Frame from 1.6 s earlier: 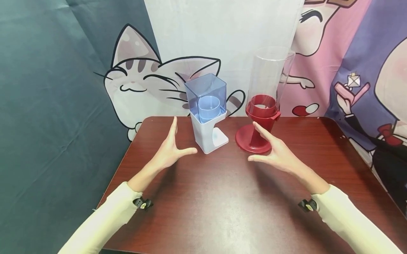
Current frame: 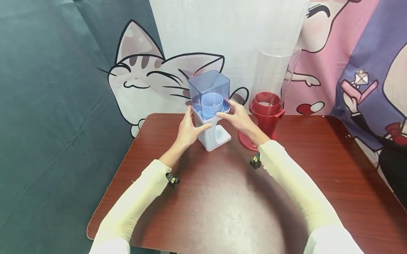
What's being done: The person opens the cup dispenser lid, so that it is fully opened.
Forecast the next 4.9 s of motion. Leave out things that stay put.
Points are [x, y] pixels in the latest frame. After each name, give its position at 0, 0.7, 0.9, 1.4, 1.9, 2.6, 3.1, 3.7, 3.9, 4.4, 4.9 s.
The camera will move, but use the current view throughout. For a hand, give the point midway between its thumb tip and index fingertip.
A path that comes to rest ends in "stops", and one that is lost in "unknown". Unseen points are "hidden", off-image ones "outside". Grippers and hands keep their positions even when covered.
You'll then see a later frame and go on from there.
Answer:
white cup dispenser base: [212, 127] [215, 129] [218, 130] [224, 141] [232, 156] [235, 162] stops
translucent blue square lid: [209, 93] [212, 94] [215, 94] [223, 107] [233, 123] [235, 131] stops
left hand: [199, 114] [202, 114] [203, 114] [209, 127] [216, 139] [219, 148] [217, 144] [222, 146] stops
right hand: [220, 106] [223, 107] [227, 108] [238, 124] [249, 140] [253, 149] [256, 132] [245, 111] [240, 113] [238, 119] [239, 118]

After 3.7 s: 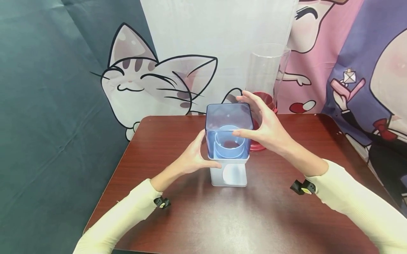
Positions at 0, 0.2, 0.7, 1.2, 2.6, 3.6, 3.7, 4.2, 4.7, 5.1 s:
translucent blue square lid: [228, 131] [229, 130] [229, 130] [230, 131] [245, 118] [295, 123] [299, 125] [306, 134] [306, 142] [302, 147]
right hand: [238, 111] [233, 113] [232, 118] [232, 118] [246, 106] [303, 108] [308, 111] [317, 122] [316, 130] [312, 136]

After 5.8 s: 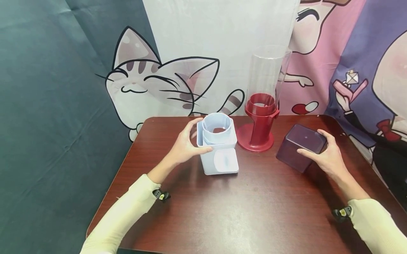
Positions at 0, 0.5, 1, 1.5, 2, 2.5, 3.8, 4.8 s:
white cup dispenser base: [218, 147] [198, 129] [184, 123] [178, 123] stops
red cup dispenser base: [259, 123] [259, 123] [259, 123] [259, 123] [259, 123] [259, 123] [258, 123] [245, 133]
clear cylindrical lid: [267, 79] [267, 79] [267, 79] [267, 79] [267, 79] [267, 79] [267, 80] [251, 86]
left hand: [207, 134] [186, 115] [172, 110] [167, 110] [165, 112] [161, 110] [189, 88] [219, 97]
right hand: [312, 139] [315, 135] [316, 126] [301, 112] [282, 110] [267, 108] [264, 108] [248, 118]

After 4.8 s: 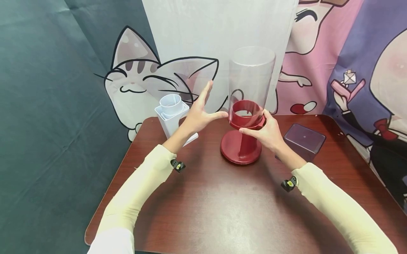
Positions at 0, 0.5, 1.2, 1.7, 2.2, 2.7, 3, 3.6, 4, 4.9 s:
red cup dispenser base: [244, 133] [240, 145] [238, 152] [235, 155] stops
clear cylindrical lid: [250, 85] [236, 98] [236, 106] [233, 111] stops
left hand: [219, 96] [227, 106] [232, 117] [231, 122] [232, 122] [231, 119] [234, 112] stops
right hand: [247, 118] [241, 131] [241, 139] [238, 142] [239, 142] [240, 138] [239, 137] [236, 140] stops

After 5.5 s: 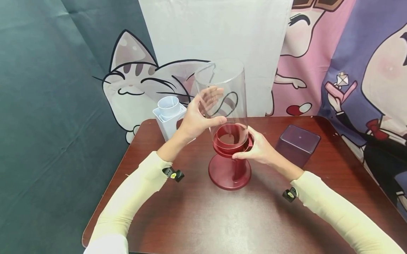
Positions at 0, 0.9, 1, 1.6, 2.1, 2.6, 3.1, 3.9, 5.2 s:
red cup dispenser base: [231, 157] [231, 157] [231, 157] [231, 156] [231, 153] [240, 145] [248, 135] [252, 124] [246, 119]
clear cylindrical lid: [224, 101] [197, 94] [193, 95] [184, 101] [184, 106] [189, 113] [199, 122] [208, 132] [214, 135]
left hand: [221, 103] [193, 89] [190, 90] [180, 100] [182, 105] [188, 112] [198, 122] [206, 132] [211, 136]
right hand: [234, 141] [233, 141] [233, 141] [234, 141] [235, 138] [243, 129] [251, 119] [256, 107] [248, 102]

